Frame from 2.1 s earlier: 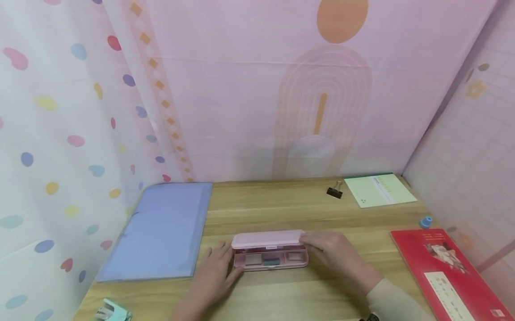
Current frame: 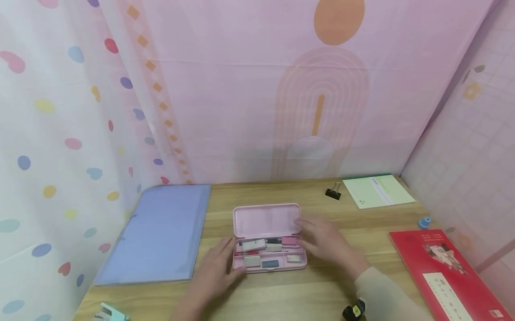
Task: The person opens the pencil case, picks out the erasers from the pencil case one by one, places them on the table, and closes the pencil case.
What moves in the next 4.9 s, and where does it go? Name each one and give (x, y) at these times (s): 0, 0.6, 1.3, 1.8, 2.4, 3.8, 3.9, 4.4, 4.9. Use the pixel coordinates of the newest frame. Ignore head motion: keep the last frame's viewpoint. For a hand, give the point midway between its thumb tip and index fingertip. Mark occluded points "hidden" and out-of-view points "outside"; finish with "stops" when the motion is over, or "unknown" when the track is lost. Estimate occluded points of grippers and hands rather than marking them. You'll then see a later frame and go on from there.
pink eraser: (290, 241) (289, 241) (318, 226) (326, 225) stops
long white eraser: (254, 245) (254, 245) (254, 245) (254, 245) (254, 245) (254, 245) (254, 244) (258, 242) (305, 235)
right hand: (283, 229) (278, 242) (304, 224) (314, 222) (313, 221) (249, 243) (249, 243) (254, 239) (298, 233)

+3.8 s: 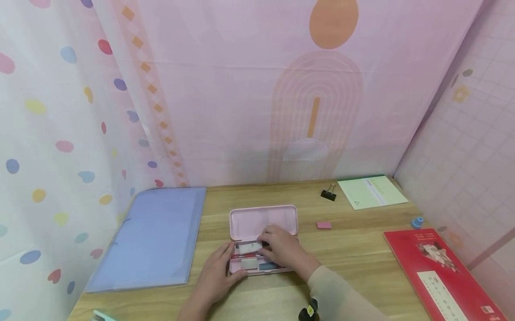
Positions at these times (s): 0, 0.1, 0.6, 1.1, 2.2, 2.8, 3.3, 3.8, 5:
long white eraser: (251, 247) (251, 247) (255, 244) (303, 236) (330, 234) stops
small white eraser: (271, 249) (271, 249) (271, 249) (271, 249) (271, 249) (271, 249) (271, 249) (270, 249) (323, 245)
right hand: (246, 246) (246, 246) (251, 241) (295, 235) (323, 233) (323, 233) (283, 235) (260, 247) (311, 242)

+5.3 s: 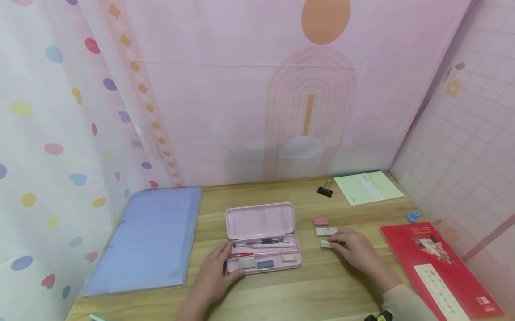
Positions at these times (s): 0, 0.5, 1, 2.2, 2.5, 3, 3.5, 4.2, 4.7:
grey-white rectangular eraser: (246, 262) (246, 262) (246, 262) (245, 264) (244, 264) (244, 265) (253, 256) (335, 256) (333, 257)
right hand: (315, 241) (313, 241) (307, 240) (236, 261) (235, 261) (233, 261) (246, 251) (322, 250) (320, 252)

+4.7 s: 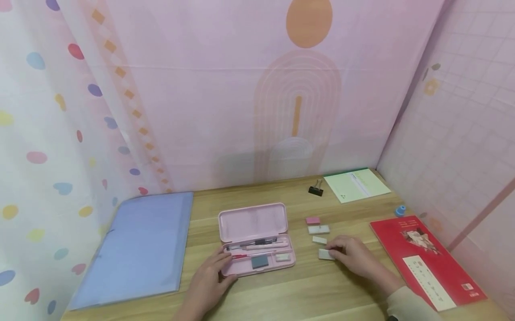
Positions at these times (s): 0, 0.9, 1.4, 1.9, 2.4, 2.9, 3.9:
small cream-white eraser: (282, 257) (282, 257) (281, 257) (280, 260) (285, 252) (340, 239) (339, 238)
right hand: (314, 250) (282, 252) (271, 254) (269, 258) (274, 251) (324, 238) (326, 234)

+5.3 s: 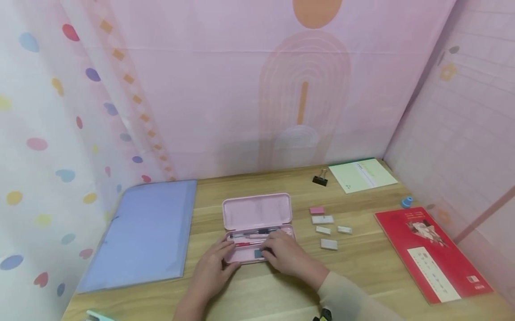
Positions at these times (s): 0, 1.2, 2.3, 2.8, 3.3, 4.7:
pink pencil case: (259, 230) (258, 230) (259, 230) (259, 230) (259, 230) (261, 244)
blue-grey eraser: (260, 253) (259, 253) (349, 243) stops
right hand: (249, 250) (247, 250) (334, 239) (332, 238) (316, 219) (273, 224)

